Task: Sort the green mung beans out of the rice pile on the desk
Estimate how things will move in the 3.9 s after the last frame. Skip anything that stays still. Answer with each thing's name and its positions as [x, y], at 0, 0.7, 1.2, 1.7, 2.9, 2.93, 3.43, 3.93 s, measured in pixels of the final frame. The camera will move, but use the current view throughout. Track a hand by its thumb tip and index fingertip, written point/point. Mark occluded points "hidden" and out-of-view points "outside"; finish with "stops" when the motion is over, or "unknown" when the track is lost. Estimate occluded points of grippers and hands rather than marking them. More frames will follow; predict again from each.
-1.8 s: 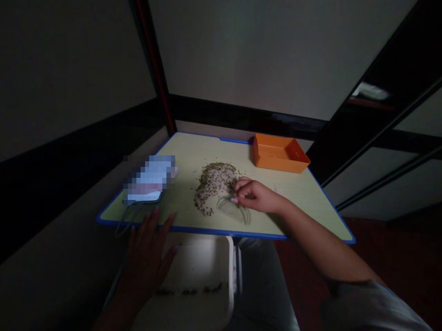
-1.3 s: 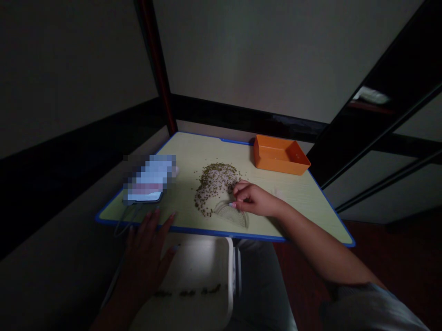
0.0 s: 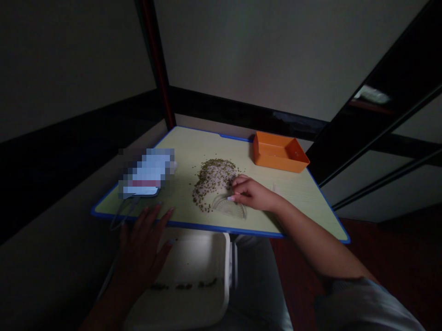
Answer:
clear plastic protractor: [230, 207] [229, 208] [229, 212] [225, 215] [228, 201] [228, 203] [223, 208] [220, 208]
right hand: [227, 200]/[241, 206] [227, 202]/[241, 208] [226, 205]/[240, 210] [223, 208]/[238, 211] [230, 191]/[240, 206] [230, 193]/[239, 207] [229, 198]/[231, 213] [226, 200]/[231, 214]

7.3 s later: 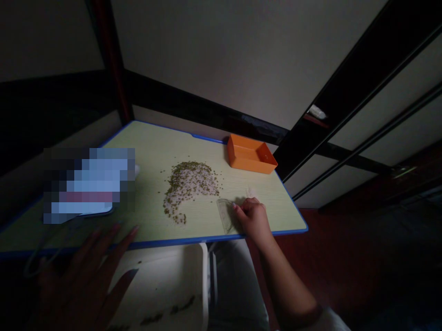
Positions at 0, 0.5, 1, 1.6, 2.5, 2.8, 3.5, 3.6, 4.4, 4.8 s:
clear plastic protractor: [229, 213] [246, 204] [253, 198] [238, 196] [230, 198] [229, 182] [219, 166] [219, 166] [221, 175] [225, 180]
right hand: [234, 206]/[242, 219] [253, 197]/[257, 209] [260, 190]/[264, 202] [246, 191]/[248, 199] [235, 195]/[235, 201] [236, 178]/[237, 183] [224, 164]/[225, 164] [223, 164]/[224, 164] [226, 176]/[226, 176] [230, 181]/[230, 183]

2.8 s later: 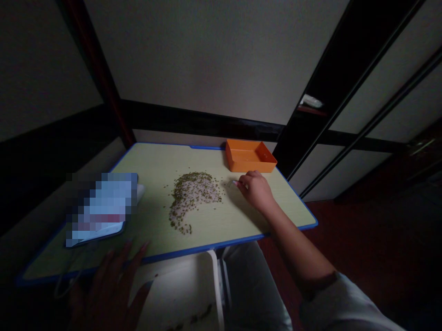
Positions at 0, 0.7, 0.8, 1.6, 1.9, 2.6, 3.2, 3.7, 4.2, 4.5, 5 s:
clear plastic protractor: [230, 187] [219, 172] [219, 172] [223, 181] [227, 185] [224, 196] [218, 199] [236, 206] [232, 211] stops
left hand: [140, 281]/[142, 250] [139, 284]/[139, 251] [139, 285]/[140, 252] [140, 283]/[140, 251] [140, 282]/[139, 250] [142, 282]/[139, 249] [141, 283]/[142, 251] [144, 282]/[142, 249] [149, 281]/[149, 246] stops
right hand: [236, 182]/[239, 187] [223, 170]/[225, 169] [223, 170]/[224, 170] [227, 181]/[227, 181] [232, 186]/[232, 188] [228, 199]/[231, 201] [222, 200]/[225, 205] [244, 200]/[247, 211] [240, 204]/[239, 210] [238, 205]/[238, 211] [240, 205]/[240, 214]

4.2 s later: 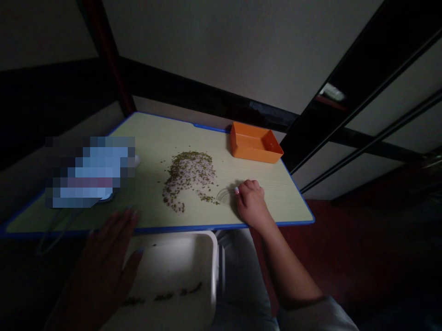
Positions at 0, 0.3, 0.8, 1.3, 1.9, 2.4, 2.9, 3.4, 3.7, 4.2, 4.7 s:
clear plastic protractor: [228, 196] [226, 197] [229, 197] [228, 200] [217, 206] [221, 206] [211, 212] [204, 217] [235, 197] [225, 201] [225, 199]
right hand: [237, 191]/[235, 197] [235, 192]/[234, 198] [237, 191]/[236, 200] [237, 195]/[238, 206] [227, 199]/[227, 211] [231, 198]/[232, 211] [220, 204]/[221, 217] [215, 206]/[220, 220] [244, 190]/[246, 202] [234, 194]/[237, 207] [233, 193]/[235, 205]

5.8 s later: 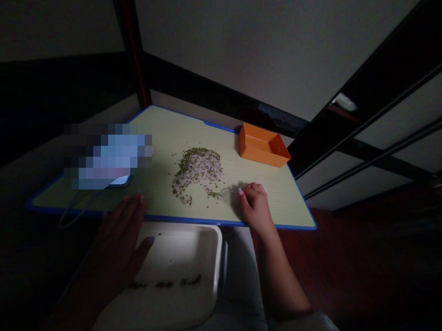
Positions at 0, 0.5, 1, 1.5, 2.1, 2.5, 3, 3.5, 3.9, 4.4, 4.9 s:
clear plastic protractor: [231, 195] [228, 195] [228, 192] [226, 188] stops
right hand: [239, 190]/[238, 201] [236, 190]/[236, 201] [237, 188]/[236, 199] [235, 184]/[234, 194] [233, 185]/[233, 195] stops

